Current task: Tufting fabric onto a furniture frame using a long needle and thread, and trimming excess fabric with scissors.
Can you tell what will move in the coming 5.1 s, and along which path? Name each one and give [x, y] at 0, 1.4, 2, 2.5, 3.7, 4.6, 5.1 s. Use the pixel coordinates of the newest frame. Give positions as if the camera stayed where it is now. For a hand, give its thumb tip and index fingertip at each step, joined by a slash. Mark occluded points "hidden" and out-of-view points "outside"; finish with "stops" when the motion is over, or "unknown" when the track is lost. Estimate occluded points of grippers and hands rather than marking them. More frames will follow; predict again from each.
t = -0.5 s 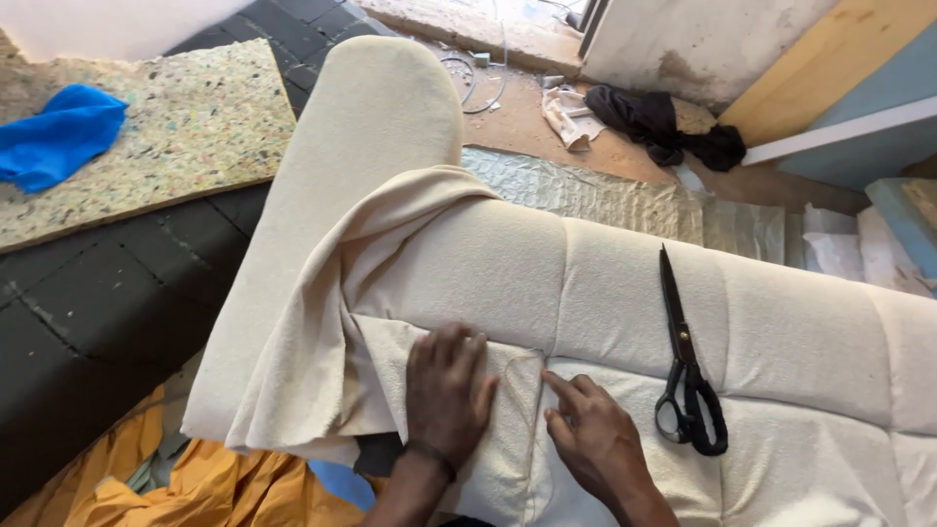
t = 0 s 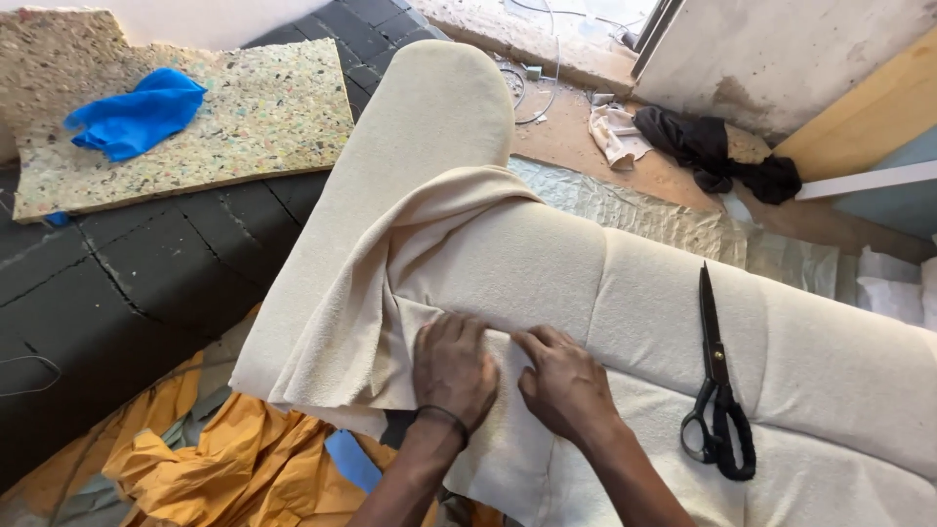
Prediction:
left hand: [485, 353]/[484, 329] [511, 368]/[460, 314] [516, 348]/[471, 333] [521, 354]/[465, 322] [506, 344]/[461, 310] stops
right hand: [529, 370]/[513, 333] [521, 383]/[515, 340] [523, 381]/[514, 335] [537, 369]/[520, 334] [514, 389]/[516, 338] stops

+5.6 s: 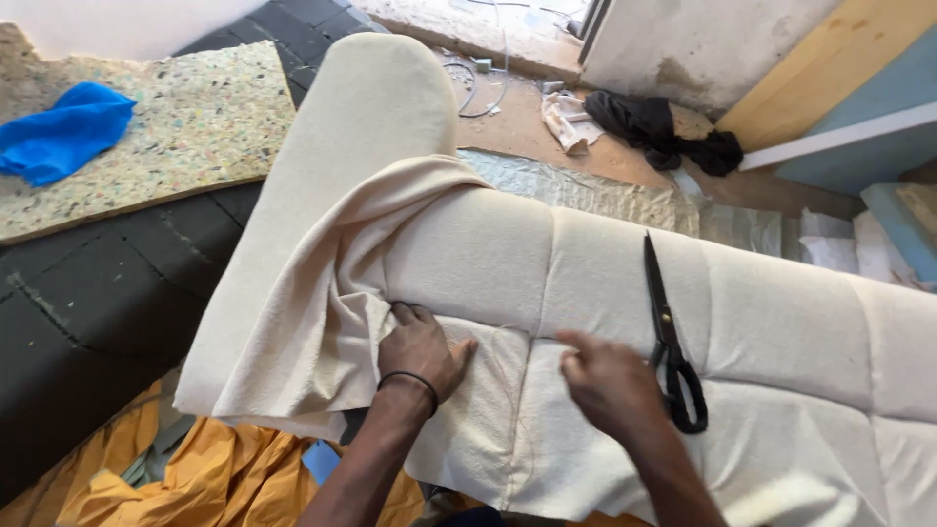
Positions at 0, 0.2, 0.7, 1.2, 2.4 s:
black tailor's scissors: [666, 328] [666, 328] [666, 328] [666, 328] [826, 348]
cream upholstery fabric: [556, 334] [557, 333] [570, 352] stops
left hand: [474, 340]/[411, 306] [470, 343]/[421, 308] [503, 342]/[494, 323] [644, 396]/[622, 358] [716, 393]/[707, 376]
right hand: [568, 356]/[556, 333] [517, 373]/[501, 342] [690, 403]/[668, 364] [758, 412]/[746, 384] [810, 356]/[814, 337]

